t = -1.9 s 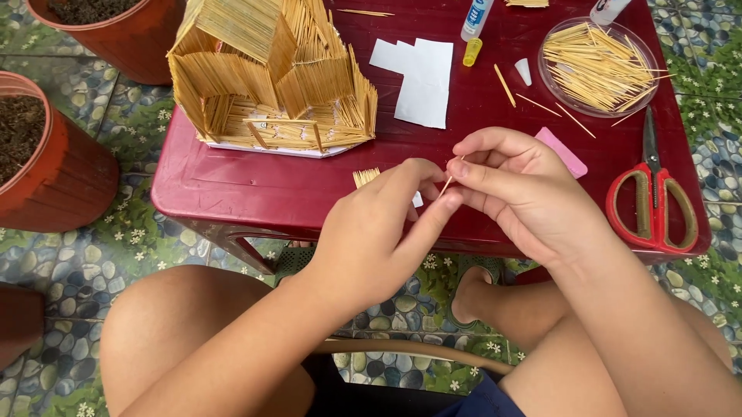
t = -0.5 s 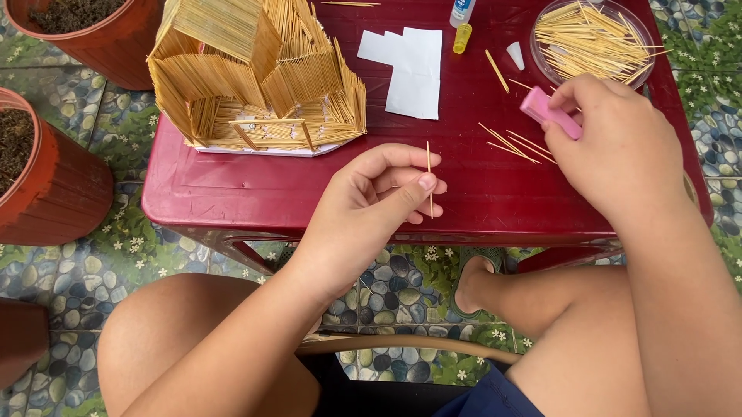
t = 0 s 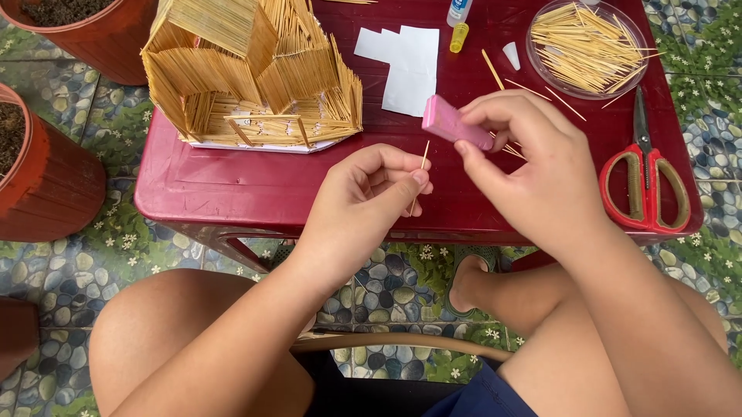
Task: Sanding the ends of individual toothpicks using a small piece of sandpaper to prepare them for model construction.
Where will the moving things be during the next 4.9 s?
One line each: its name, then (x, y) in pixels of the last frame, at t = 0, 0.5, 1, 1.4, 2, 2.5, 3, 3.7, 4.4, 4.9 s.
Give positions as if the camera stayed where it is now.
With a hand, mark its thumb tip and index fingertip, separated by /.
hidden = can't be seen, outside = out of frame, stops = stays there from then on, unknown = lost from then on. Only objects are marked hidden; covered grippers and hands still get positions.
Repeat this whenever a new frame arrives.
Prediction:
single wooden toothpick: (420, 176) (422, 173) (418, 173) (421, 176) (419, 170) (425, 173) (428, 171) (420, 167) (423, 169) (435, 169)
pink sanding block: (457, 125) (458, 126) (460, 118) (450, 128) (470, 91) (450, 117) (450, 113) (451, 120) (450, 124) (466, 105)
right hand: (466, 144)/(462, 123) (462, 150)/(470, 115) (466, 138)/(474, 107) (462, 149)/(475, 132) (475, 130)/(506, 87) (461, 150)/(474, 98) (457, 148)/(472, 99) (456, 154)/(477, 109) (460, 155)/(473, 106) (472, 133)/(489, 90)

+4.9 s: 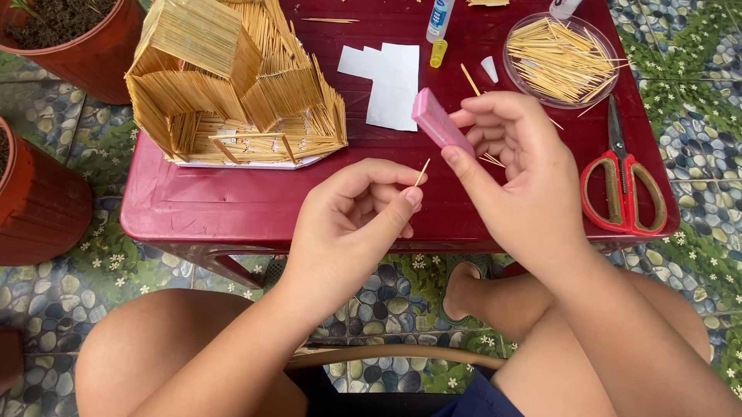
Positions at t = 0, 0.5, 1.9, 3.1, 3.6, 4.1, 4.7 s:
single wooden toothpick: (416, 184) (381, 163) (392, 173) (398, 182) (402, 182) (406, 188) (410, 185)
pink sanding block: (441, 124) (442, 121) (420, 146) (421, 144) (421, 154) (452, 133) (460, 117)
left hand: (416, 198)/(422, 182) (379, 166)/(368, 157) (383, 182)/(390, 191) (388, 192)/(395, 198) (394, 192)/(400, 200) (397, 199)/(402, 205) (403, 196)/(408, 203)
right hand: (451, 149)/(464, 108) (453, 151)/(472, 106) (435, 165)/(443, 104) (437, 158)/(440, 107) (439, 167)/(446, 111) (466, 158)/(463, 92) (462, 143)/(504, 97)

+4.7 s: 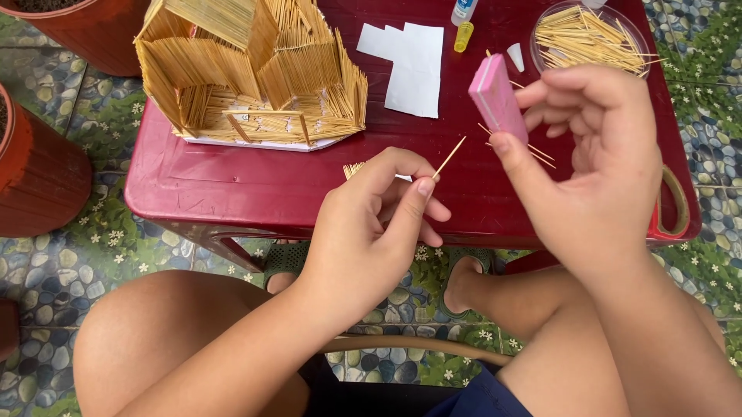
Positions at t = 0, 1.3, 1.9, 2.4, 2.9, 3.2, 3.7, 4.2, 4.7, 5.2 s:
single wooden toothpick: (437, 173) (434, 174) (438, 175) (445, 177) (438, 188) (459, 214) (439, 208) (433, 195) (431, 198) (419, 181)
pink sanding block: (497, 102) (462, 137) (474, 132) (489, 93) (521, 79) (507, 97) (466, 147) (459, 133) (465, 118) (433, 154)
left hand: (429, 184)/(434, 192) (428, 180)/(435, 192) (437, 182)/(444, 192) (441, 188)/(448, 197) (449, 195)/(478, 182) (461, 216)/(483, 209) (450, 204)/(464, 199) (445, 193)/(455, 196) (442, 193)/(457, 194) (419, 178)/(451, 187)
right hand: (496, 131)/(551, 81) (482, 162)/(478, 119) (479, 171)/(522, 116) (496, 121)/(526, 76) (523, 122)/(581, 69) (516, 131)/(547, 71) (483, 189)/(521, 118) (473, 162)/(499, 112) (477, 142)/(511, 97) (449, 180)/(472, 108)

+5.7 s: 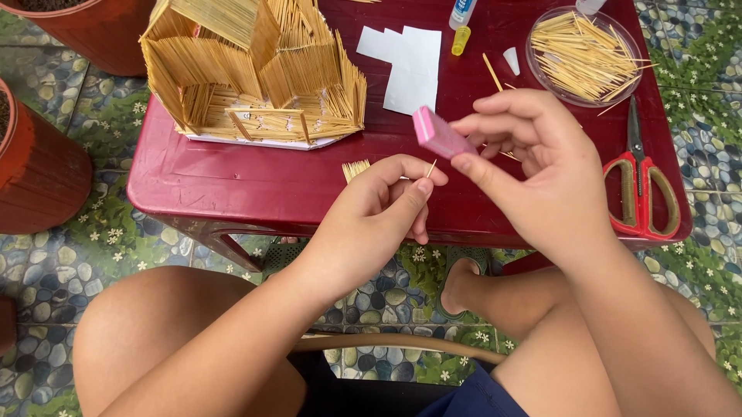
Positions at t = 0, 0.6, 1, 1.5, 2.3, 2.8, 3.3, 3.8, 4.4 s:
single wooden toothpick: (425, 180) (420, 193) (417, 169) (428, 171) (424, 162) (427, 164) (409, 174) (429, 167) (424, 188)
pink sanding block: (443, 136) (435, 135) (447, 138) (447, 131) (455, 122) (452, 125) (442, 132) stops
left hand: (429, 184)/(448, 184) (437, 186)/(427, 196) (419, 171)/(434, 177) (426, 175)/(445, 181) (429, 170)/(440, 170) (433, 173)/(439, 174) (411, 156)/(435, 164) (433, 174)/(433, 185) (434, 173)/(444, 190)
right hand: (457, 159)/(478, 111) (449, 162)/(465, 113) (464, 161)/(481, 111) (459, 151)/(468, 115) (467, 151)/(499, 99) (466, 149)/(489, 103) (458, 160)/(482, 107) (453, 164)/(459, 116) (450, 166)/(454, 115)

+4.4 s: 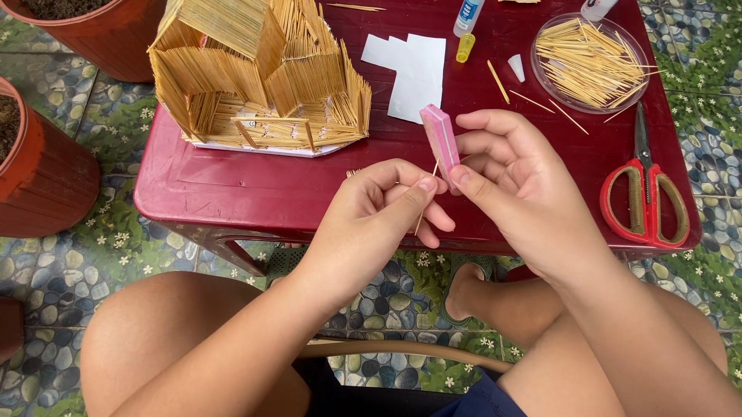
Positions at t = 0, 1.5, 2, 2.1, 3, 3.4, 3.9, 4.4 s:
single wooden toothpick: (427, 197) (410, 174) (405, 162) (409, 164) (428, 190) (434, 190) (403, 187) (387, 188)
pink sanding block: (441, 144) (483, 133) (553, 143) (554, 142) (550, 147) stops
toothpick panel on white paper strip: (354, 175) (354, 175) (354, 175) (354, 175) (354, 175) (354, 175) (381, 194) (381, 195)
left hand: (436, 183)/(446, 199) (414, 164)/(424, 165) (409, 157)/(419, 154) (413, 160)/(424, 156) (431, 178)/(438, 182) (428, 174)/(445, 180) (354, 193)/(339, 205) (330, 226)/(338, 207)
right hand: (452, 174)/(456, 123) (495, 156)/(498, 121) (577, 155)/(560, 147) (578, 153)/(560, 147) (429, 243)/(417, 143) (438, 239)/(421, 145) (405, 225)/(392, 158) (394, 226)/(372, 160)

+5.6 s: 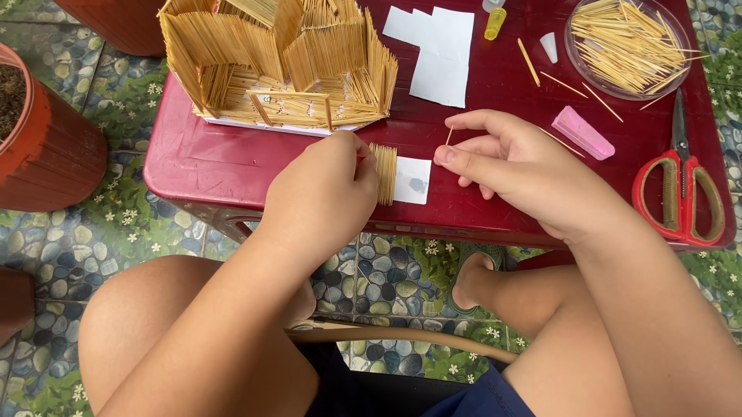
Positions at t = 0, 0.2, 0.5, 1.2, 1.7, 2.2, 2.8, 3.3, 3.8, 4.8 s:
single wooden toothpick: (446, 144) (440, 143) (428, 146) (447, 148) (448, 148) (448, 151) (451, 146) (455, 137) (469, 130) (488, 158)
toothpick panel on white paper strip: (395, 177) (395, 178) (397, 181) (406, 185) (408, 190) (409, 193) (405, 192) (403, 190) (415, 185) (471, 163)
left hand: (358, 166)/(360, 178) (357, 164)/(364, 181) (366, 161)/(371, 162) (372, 169)/(365, 180) (391, 181)/(362, 186) (378, 195)/(366, 194) (379, 229)/(381, 176) (382, 212)/(374, 196) (397, 202)/(379, 201) (433, 177)/(439, 171)
right hand: (442, 152)/(443, 124) (434, 151)/(434, 128) (423, 153)/(422, 130) (440, 156)/(446, 132) (441, 161)/(445, 133) (442, 164)/(444, 136) (445, 156)/(442, 127) (450, 151)/(448, 118) (465, 144)/(462, 110) (579, 102)/(557, 89)

